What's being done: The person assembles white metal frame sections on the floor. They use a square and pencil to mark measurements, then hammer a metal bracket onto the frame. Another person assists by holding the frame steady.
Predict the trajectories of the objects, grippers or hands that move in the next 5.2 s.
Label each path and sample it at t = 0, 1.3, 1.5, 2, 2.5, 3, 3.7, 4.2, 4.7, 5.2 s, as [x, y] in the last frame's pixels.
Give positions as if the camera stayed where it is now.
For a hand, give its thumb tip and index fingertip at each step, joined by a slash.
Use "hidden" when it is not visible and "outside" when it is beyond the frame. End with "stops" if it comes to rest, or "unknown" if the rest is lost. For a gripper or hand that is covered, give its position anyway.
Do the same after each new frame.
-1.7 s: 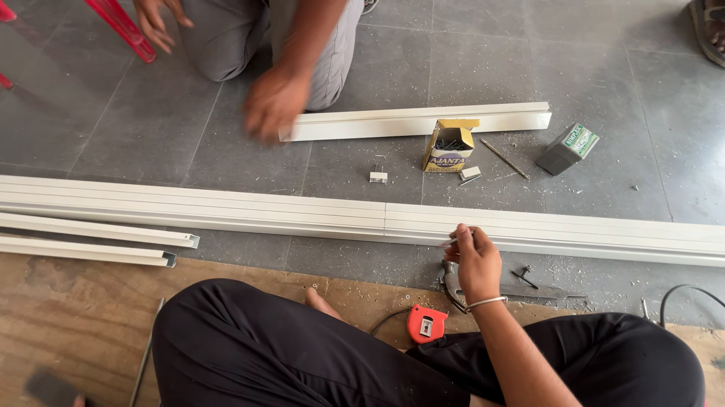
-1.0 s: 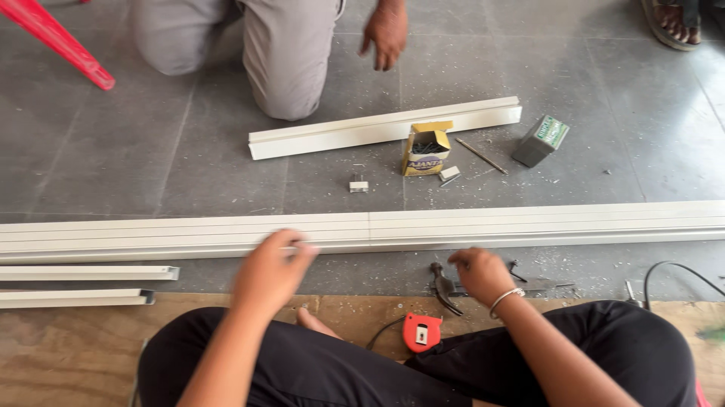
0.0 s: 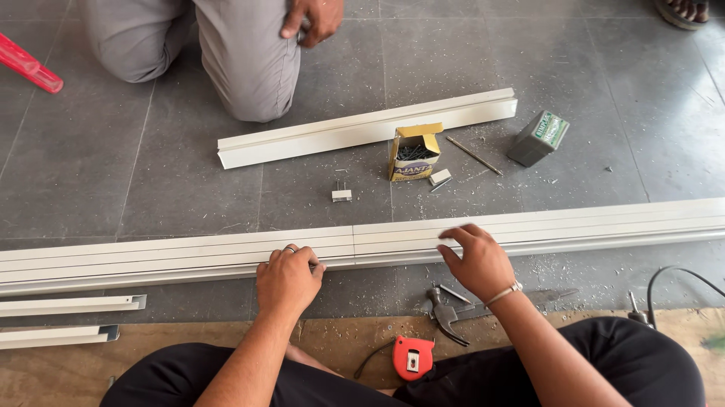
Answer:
small metal bracket: [341, 194] [341, 194] [339, 192] [307, 222] [325, 216] [354, 208] [363, 208] stops
claw hammer: [476, 311] [476, 311] [476, 311] [476, 311] [476, 311] [476, 311] [477, 242] [455, 212] [449, 209] [445, 209]
long white metal frame section: [352, 230] [352, 230] [352, 230] [354, 232] [357, 225] [355, 208] stops
left hand: [321, 269]/[312, 267] [342, 203]/[334, 193] [341, 205]/[329, 195] [317, 236]/[314, 216] [337, 228]/[334, 212] [367, 220]/[362, 203] [372, 224]/[365, 211] stops
right hand: [439, 249]/[441, 239] [410, 230]/[409, 217] [385, 226]/[385, 209] [384, 233]/[382, 226] [385, 232]/[384, 221] [424, 239]/[424, 229] [472, 274]/[464, 267] [462, 219]/[455, 225] [462, 223]/[453, 224] [458, 228]/[451, 230]

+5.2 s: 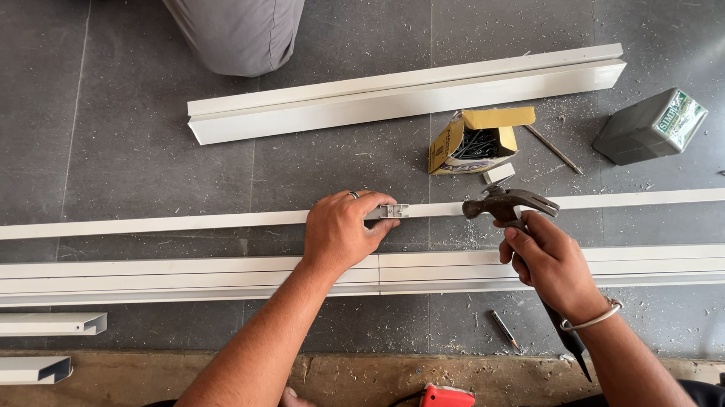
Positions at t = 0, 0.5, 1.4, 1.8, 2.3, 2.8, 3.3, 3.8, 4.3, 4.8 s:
claw hammer: [521, 235] [511, 235] [440, 232] [488, 265] [445, 390] stops
right hand: [512, 232]/[499, 230] [502, 238]/[504, 244] [462, 231]/[473, 220] [501, 269]/[508, 243] [451, 349]/[443, 333] [405, 227]/[407, 225] [452, 229]/[460, 226] [451, 226]/[458, 224] [407, 202]/[404, 189] [403, 207]/[403, 197]

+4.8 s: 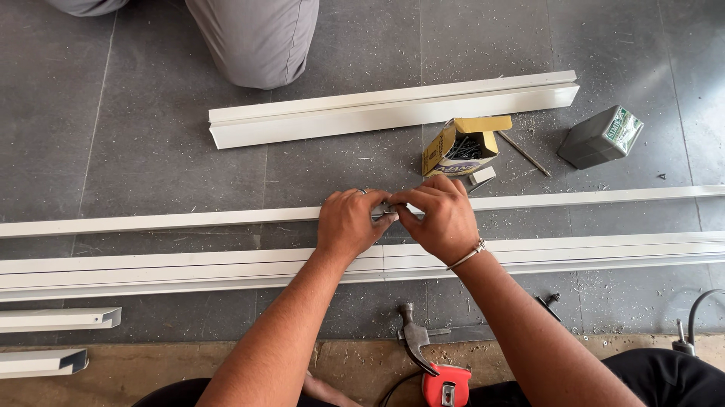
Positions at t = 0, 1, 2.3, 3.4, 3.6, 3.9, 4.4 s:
small metal bracket: [386, 209] [388, 209] [396, 206] [363, 202] [342, 194] [324, 215] [312, 205]
claw hammer: [453, 335] [453, 335] [448, 208] [487, 234] [470, 256] [424, 317] [430, 321]
left hand: [395, 219]/[386, 200] [397, 218]/[386, 199] [399, 218]/[389, 201] [373, 216]/[365, 196] [352, 208]/[343, 194] [333, 229]/[320, 208] [327, 219]/[315, 199]
right hand: [398, 208]/[397, 199] [400, 206]/[398, 199] [449, 228]/[458, 222] [474, 242]/[474, 238] [453, 266]/[460, 273] [410, 323]/[435, 322] [370, 262]/[373, 254]

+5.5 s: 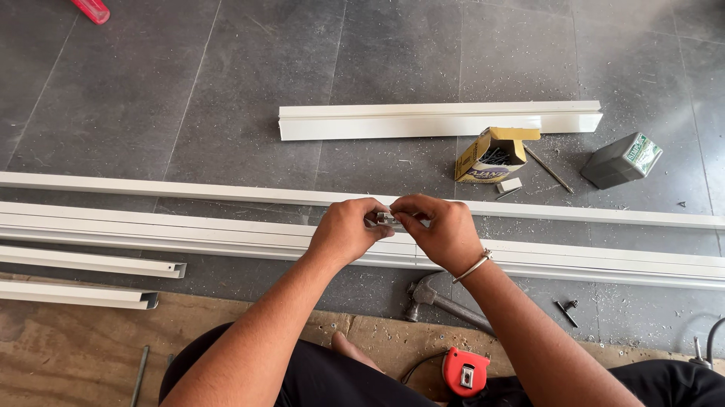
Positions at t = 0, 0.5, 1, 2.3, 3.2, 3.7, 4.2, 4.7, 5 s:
small metal bracket: [386, 218] [388, 216] [383, 215] [413, 230] stops
claw hammer: [455, 310] [455, 310] [455, 310] [455, 310] [455, 310] [455, 310] [456, 317] [477, 293] [487, 225]
long white metal frame section: [413, 240] [413, 240] [414, 240] [426, 230] stops
left hand: [393, 234]/[387, 214] [395, 232]/[385, 215] [388, 230]/[379, 213] [414, 242]/[410, 224] stops
right hand: [399, 217]/[396, 206] [406, 217]/[402, 192] [445, 247]/[437, 234] [442, 244]/[433, 224] [442, 239]/[428, 219] [459, 233]/[446, 211] [463, 333]/[461, 309] [478, 316]/[488, 298] [484, 245]/[491, 224]

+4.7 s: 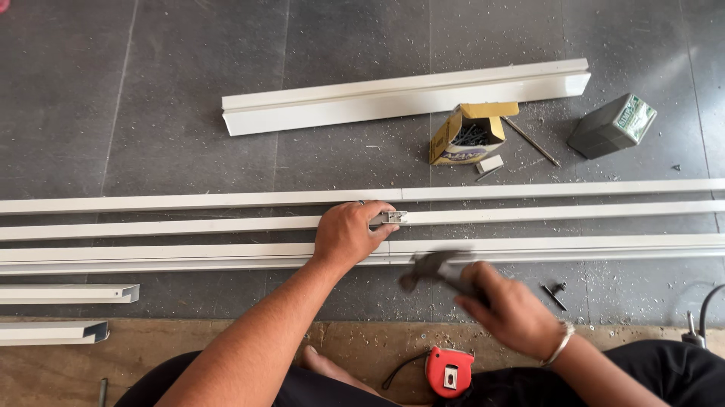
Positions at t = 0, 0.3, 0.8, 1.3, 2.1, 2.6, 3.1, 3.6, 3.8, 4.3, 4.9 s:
small metal bracket: [393, 217] [393, 218] [397, 219] [397, 218] [380, 235] [376, 234] [374, 231] [387, 228] stops
claw hammer: [459, 280] [463, 212] [452, 216] [472, 214] [474, 235] [442, 239] [435, 233] [463, 230] [478, 236] stops
long white metal frame section: [389, 248] [389, 248] [389, 248] [389, 248] [389, 248] [389, 248] [390, 239] [391, 233] stops
left hand: [398, 229]/[390, 211] [397, 229]/[388, 213] [401, 229]/[393, 212] [401, 229]/[393, 211] [388, 247]/[378, 229] [378, 247]/[369, 227] [371, 244]/[368, 219] [386, 239]/[385, 217] [381, 242]/[381, 222] [389, 244]/[382, 224] [392, 245]/[384, 224]
right hand: [462, 302]/[472, 283] [463, 231]/[470, 207] [451, 238]/[457, 209] [469, 231]/[476, 209] [469, 247]/[474, 227] [440, 244]/[448, 238] [443, 245]/[447, 230] [463, 241]/[460, 218] [474, 244]/[473, 219] [479, 246]/[477, 219] [469, 241]/[477, 236]

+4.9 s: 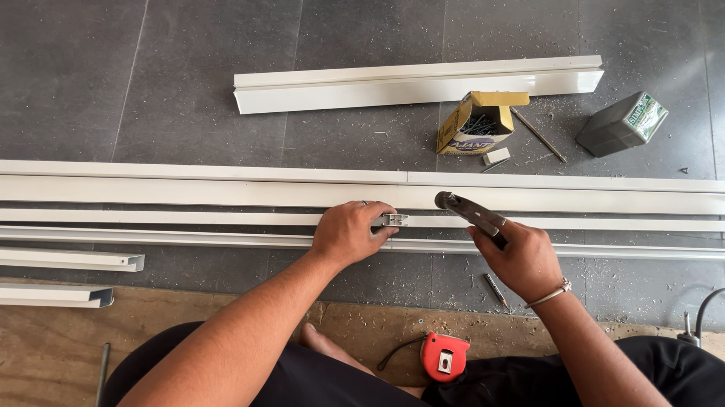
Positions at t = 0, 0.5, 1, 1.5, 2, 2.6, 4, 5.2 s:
small metal bracket: [394, 219] [396, 219] [395, 218] [391, 219] [395, 219] [392, 220] [343, 213] [377, 223]
claw hammer: [485, 224] [460, 225] [451, 230] [432, 225] [462, 220] [435, 221] [467, 282] [467, 282]
left hand: [396, 234]/[389, 213] [396, 233]/[390, 213] [398, 232]/[391, 214] [395, 231]/[383, 218] [400, 230]/[393, 211] [399, 229]/[389, 216] [356, 225]/[345, 207] [388, 236]/[381, 218]
right hand: [473, 233]/[481, 229] [448, 239]/[464, 243] [444, 242]/[460, 240] [425, 241]/[442, 238] [459, 239]/[464, 223] [433, 238]/[441, 235] [414, 192]/[429, 197] [410, 236]/[411, 203]

